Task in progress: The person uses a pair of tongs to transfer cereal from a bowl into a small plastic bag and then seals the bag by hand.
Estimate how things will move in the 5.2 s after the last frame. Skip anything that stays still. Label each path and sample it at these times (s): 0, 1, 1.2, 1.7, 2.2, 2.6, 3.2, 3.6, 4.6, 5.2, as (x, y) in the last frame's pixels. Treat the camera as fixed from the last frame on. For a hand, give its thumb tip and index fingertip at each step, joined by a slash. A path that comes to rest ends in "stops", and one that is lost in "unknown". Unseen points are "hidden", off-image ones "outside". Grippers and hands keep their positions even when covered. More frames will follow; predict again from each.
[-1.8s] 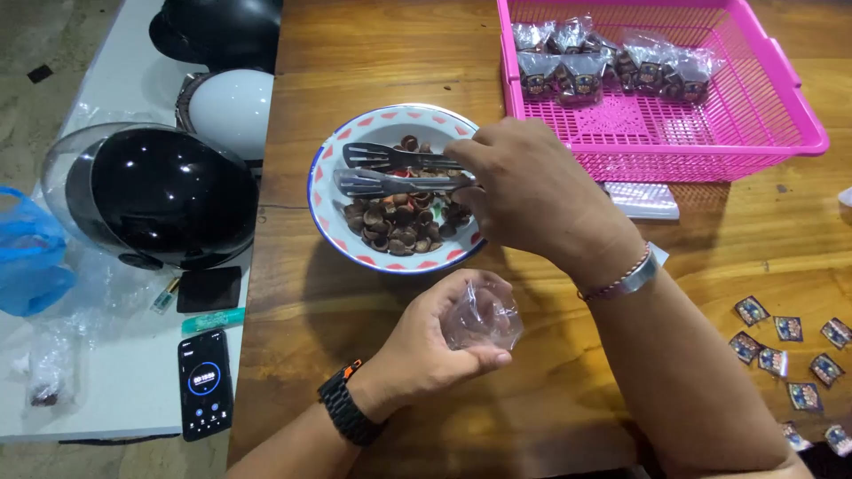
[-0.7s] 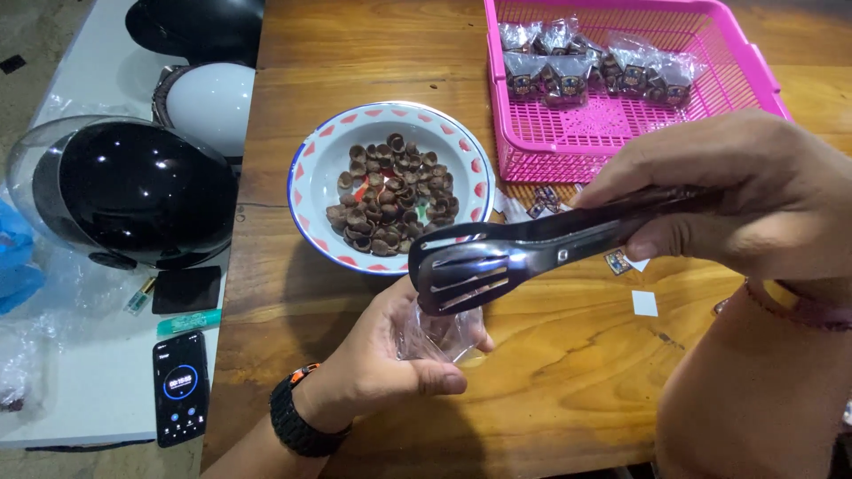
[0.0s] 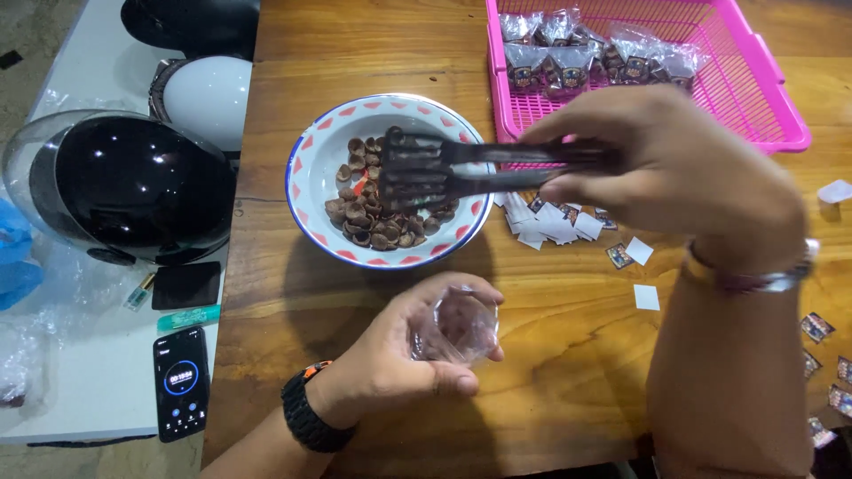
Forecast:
metal tongs: (499, 166) (463, 175) (438, 192) (480, 169) (561, 236) (550, 158) (501, 181) (520, 167) (520, 158) (458, 192)
small clear plastic bag: (455, 325) (446, 317) (448, 318) (440, 313) (438, 320) (441, 307) (445, 314) (442, 309) (435, 306) (444, 311)
left hand: (479, 388)/(498, 300) (466, 380)/(489, 291) (467, 382)/(493, 293) (459, 375)/(485, 284) (457, 369)/(475, 297) (457, 367)/(480, 282) (465, 374)/(490, 292) (460, 368)/(485, 285) (448, 369)/(474, 276) (460, 370)/(487, 287)
right hand: (542, 199)/(527, 142) (504, 199)/(486, 169) (468, 212)/(454, 177) (522, 204)/(503, 161) (616, 263)/(579, 202) (598, 191)/(576, 123) (532, 202)/(524, 184) (562, 197)/(544, 156) (582, 195)/(552, 130) (503, 215)/(484, 187)

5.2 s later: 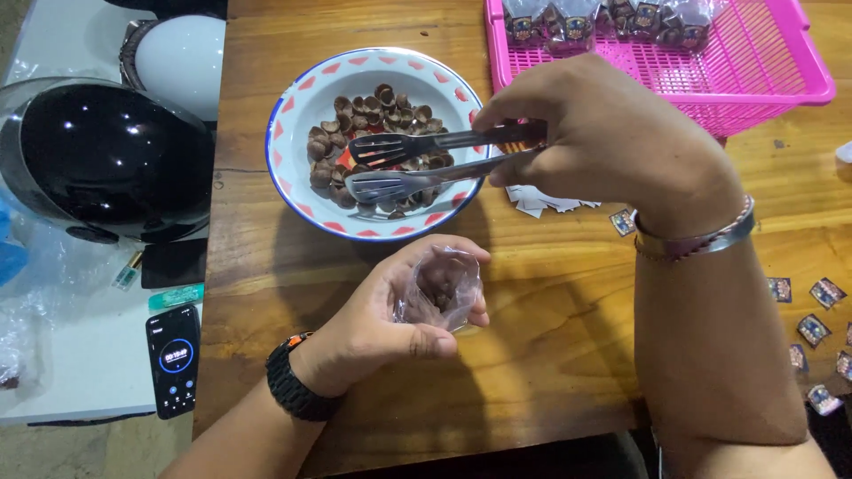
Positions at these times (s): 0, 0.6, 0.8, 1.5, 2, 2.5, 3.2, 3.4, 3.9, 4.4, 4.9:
metal tongs: (453, 157) (515, 139) (578, 151) (550, 119) (439, 164) (485, 131) (550, 192) (524, 118) (458, 157) (490, 138) (554, 195)
small clear plastic bag: (438, 287) (428, 282) (428, 280) (426, 280) (428, 285) (424, 282) (421, 286) (431, 288) (431, 291) (427, 288) (422, 290)
left hand: (456, 350)/(485, 261) (443, 345)/(473, 249) (439, 343)/(470, 244) (444, 342)/(470, 246) (444, 347)/(474, 250) (437, 342)/(471, 246) (432, 336)/(459, 259) (450, 346)/(477, 255) (452, 345)/(480, 258) (448, 342)/(474, 252) (435, 337)/(459, 284)
right hand: (502, 182)/(481, 152) (561, 169)/(538, 128) (636, 172)/(606, 131) (616, 153)/(584, 78) (471, 189)/(467, 159) (523, 174)/(510, 118) (610, 216)/(567, 153) (564, 160)/(555, 84) (502, 186)/(480, 140) (526, 163)/(517, 128) (605, 223)/(570, 158)

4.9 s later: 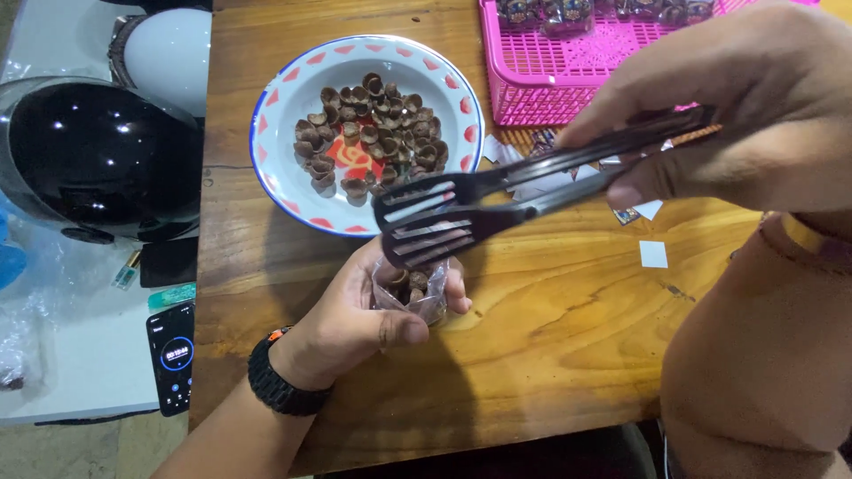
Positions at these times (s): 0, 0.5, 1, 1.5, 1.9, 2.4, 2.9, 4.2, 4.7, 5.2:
metal tongs: (546, 182) (468, 134) (460, 137) (567, 141) (540, 172) (391, 117) (401, 107) stops
small clear plastic bag: (410, 286) (418, 284) (414, 283) (411, 277) (409, 285) (416, 294) (419, 302) (469, 269) (465, 277) (467, 268)
left hand: (422, 336)/(450, 278) (438, 343)/(466, 250) (432, 338)/(463, 241) (429, 337)/(458, 238) (420, 337)/(452, 285) (385, 291)/(465, 236) (394, 294)/(467, 235) (469, 294)/(476, 252) stops
right hand: (602, 210)/(564, 143) (508, 172)/(495, 118) (501, 169)/(490, 122) (624, 170)/(593, 115) (585, 199)/(557, 134) (435, 136)/(411, 83) (433, 247)/(439, 240) (490, 281)/(508, 289) (509, 279)/(484, 289) (514, 267)/(474, 268)

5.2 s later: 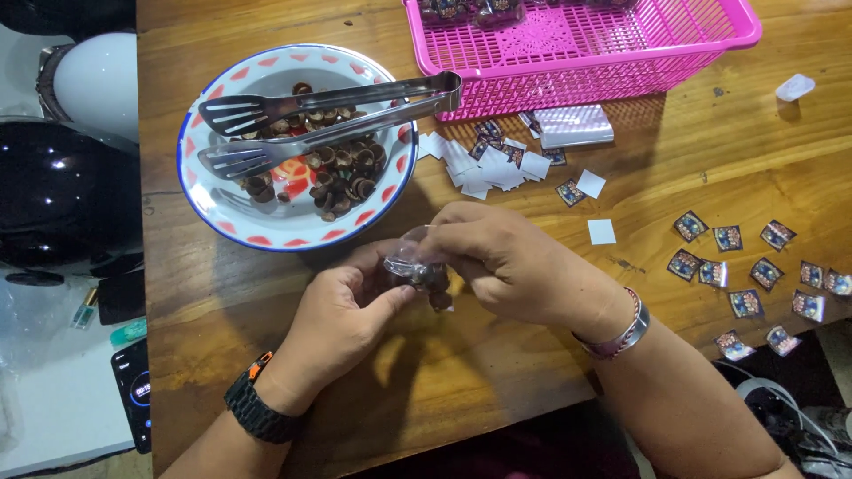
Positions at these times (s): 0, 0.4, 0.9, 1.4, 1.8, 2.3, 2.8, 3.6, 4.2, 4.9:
metal tongs: (333, 116) (333, 116) (333, 116) (333, 116) (333, 116) (333, 116) (333, 116) (338, 150) (437, 137) (458, 156)
small clear plastic bag: (415, 267) (419, 273) (412, 269) (405, 256) (402, 263) (390, 274) (397, 274) (407, 278) (396, 275) (390, 271)
left hand: (417, 290)/(425, 246) (422, 297)/(430, 258) (419, 291)/(417, 265) (391, 265)/(403, 248) (428, 302)/(414, 249) (424, 304)/(422, 243) (433, 307)/(429, 260) (432, 315)/(436, 275) (430, 316)/(425, 268) (426, 320)/(425, 262)
right hand: (461, 261)/(419, 268) (439, 263)/(421, 267) (424, 279)/(406, 236) (429, 295)/(407, 229) (427, 296)/(419, 255) (423, 311)/(414, 213) (383, 174)/(345, 128) (384, 158)/(334, 114) (481, 159)/(441, 112) (505, 195)/(468, 127)

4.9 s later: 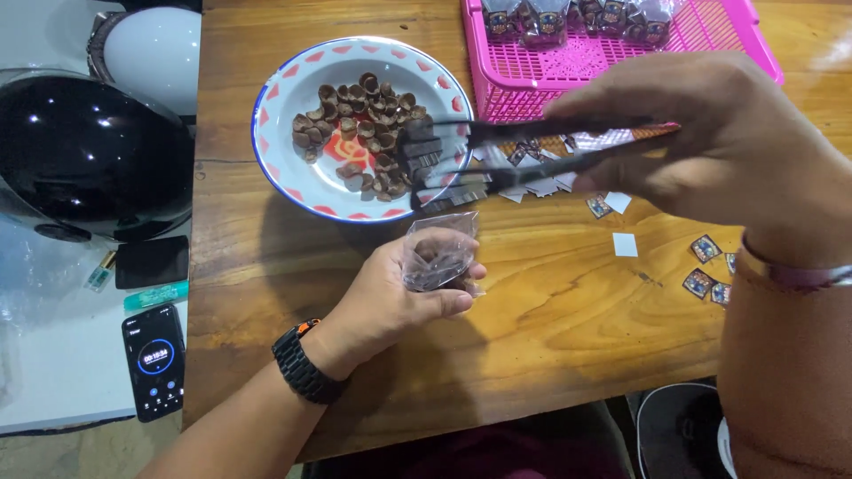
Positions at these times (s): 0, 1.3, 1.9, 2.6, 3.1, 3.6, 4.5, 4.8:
metal tongs: (532, 150) (420, 111) stops
small clear plastic bag: (439, 255) (455, 260) (481, 284) (477, 293) (480, 298) (483, 276) (478, 304) (479, 290)
left hand: (471, 303)/(472, 251) (468, 290)/(478, 253) (468, 266)/(466, 257) (465, 314)/(453, 320) (459, 283)/(464, 273) (486, 314)/(494, 300) (487, 303)/(480, 312) (488, 298)/(490, 282)
right hand: (572, 190)/(549, 125) (466, 269)/(452, 257) (493, 269)/(489, 289) (500, 281)/(483, 274) (494, 296)/(492, 312) (534, 238)/(518, 240) (523, 260)/(501, 280) (514, 229)/(510, 226)

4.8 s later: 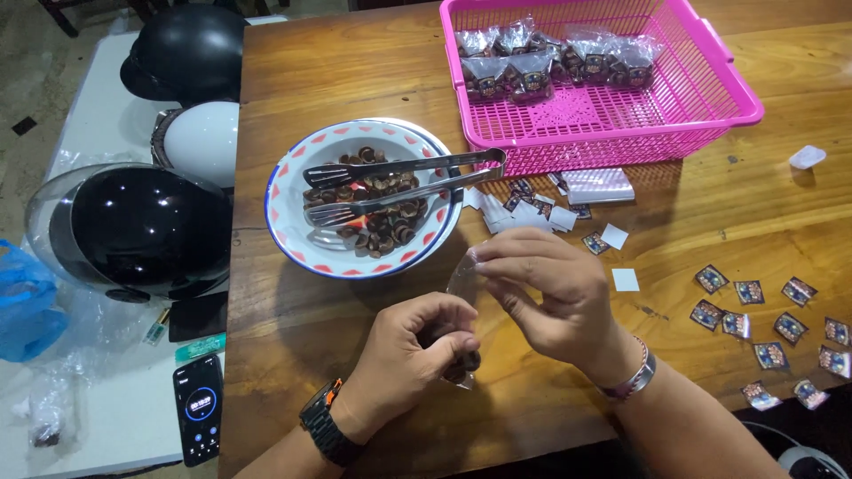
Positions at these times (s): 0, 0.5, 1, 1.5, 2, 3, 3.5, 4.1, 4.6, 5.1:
small clear plastic bag: (461, 333) (463, 334) (455, 334) (454, 331) (459, 345) (455, 357) (448, 325) (458, 320) (451, 317) (473, 327)
left hand: (475, 339)/(476, 323) (473, 348)/(470, 338) (464, 351)/(459, 350) (463, 357)/(465, 349) (471, 360)/(472, 347) (468, 388)/(476, 369) (464, 356)/(463, 340) (463, 353)/(462, 337) (460, 322)/(456, 313) (461, 309)/(463, 307)
right hand: (482, 277)/(477, 275) (494, 286)/(487, 276) (481, 315)/(480, 301) (478, 304)/(478, 317) (491, 281)/(484, 282) (489, 292)/(482, 284) (527, 286)/(499, 271) (493, 292)/(503, 288) (479, 314)/(470, 234) (480, 344)/(467, 296)

